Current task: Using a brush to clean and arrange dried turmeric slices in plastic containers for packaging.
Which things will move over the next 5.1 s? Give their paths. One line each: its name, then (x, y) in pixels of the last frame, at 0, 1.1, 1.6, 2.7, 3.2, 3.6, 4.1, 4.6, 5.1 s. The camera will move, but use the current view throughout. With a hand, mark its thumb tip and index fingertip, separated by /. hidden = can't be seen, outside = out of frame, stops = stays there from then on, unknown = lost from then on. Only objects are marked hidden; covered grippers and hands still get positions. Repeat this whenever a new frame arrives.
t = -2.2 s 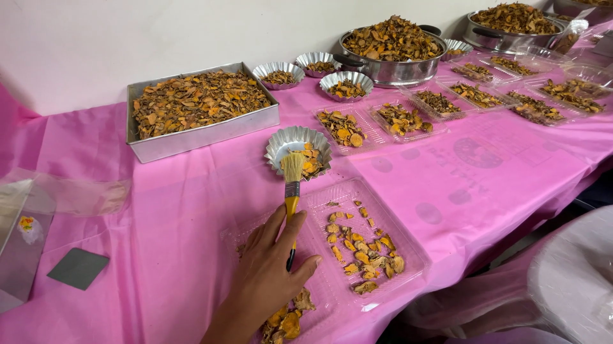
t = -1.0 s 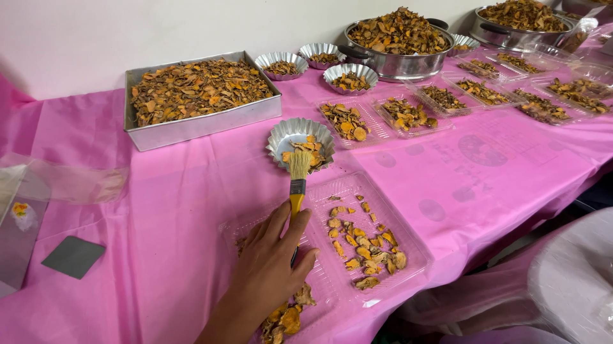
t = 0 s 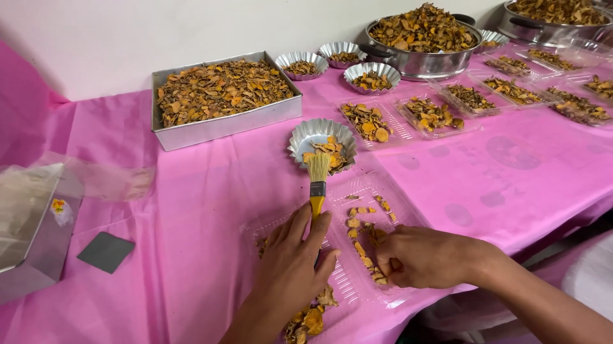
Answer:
yellow-handled paintbrush: (316, 204) (337, 241) (334, 243) (317, 228) (319, 228) (321, 230) (339, 250) (336, 246) (326, 242)
dried turmeric slice: hidden hidden hidden hidden hidden (396, 240) (391, 213) (385, 207) (391, 206)
left hand: (332, 251)/(328, 215) (332, 258)/(335, 239) (333, 255)/(339, 244) (310, 237)/(315, 228) (312, 241)/(315, 230) (317, 245)/(320, 235) (329, 258)/(334, 253) (330, 256)/(336, 250) (317, 250)/(325, 247)
right hand: (394, 279)/(396, 280) (386, 202)/(380, 205) (382, 204)/(377, 209) (361, 144)/(367, 155) (409, 255)/(380, 230) (397, 245)/(401, 248) (397, 214)/(392, 212) stops

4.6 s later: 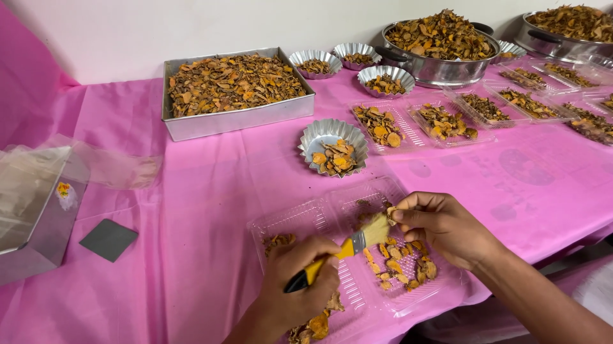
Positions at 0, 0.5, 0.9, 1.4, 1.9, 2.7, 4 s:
yellow-handled paintbrush: (343, 251) (333, 247) (333, 238) (325, 232) (329, 236) (333, 240) (325, 243)
left hand: (337, 262)/(343, 256) (323, 255)/(331, 252) (317, 240)/(325, 239) (314, 238)/(321, 234) (321, 244)/(325, 238) (325, 248)/(329, 240) (308, 240)/(319, 240)
right hand: (399, 217)/(394, 217) (403, 219)/(396, 218) (400, 209)/(394, 215) (407, 231)/(412, 236) (432, 260)/(409, 253) (440, 264)/(421, 248) (402, 224)/(396, 228)

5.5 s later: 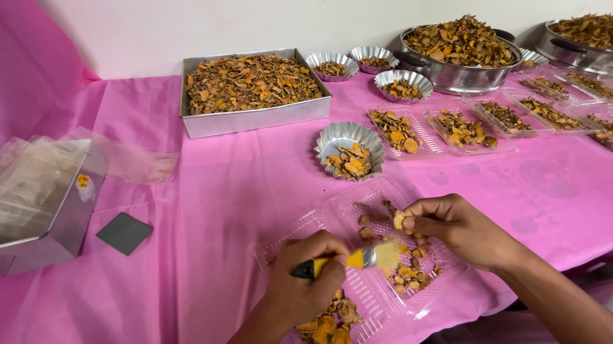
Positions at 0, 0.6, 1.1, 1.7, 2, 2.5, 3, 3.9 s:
yellow-handled paintbrush: (352, 259) (340, 243) (337, 237) (341, 241) (342, 243) (351, 241) (341, 244) (340, 245)
dried turmeric slice: hidden hidden hidden hidden (401, 248) (408, 230) (408, 237) hidden
left hand: (338, 256)/(343, 263) (324, 238)/(334, 242) (324, 235)/(330, 237) (330, 241)/(336, 243) (333, 248)/(337, 249) (342, 255)/(348, 256) (330, 245)/(337, 248) (331, 247)/(336, 249)
right hand: (406, 225)/(401, 235) (382, 161)/(381, 155) (409, 261)/(403, 259) (406, 273)/(410, 277) (401, 253)/(402, 255) (411, 233)/(401, 228) (411, 241)/(407, 242) (381, 173)/(394, 174)

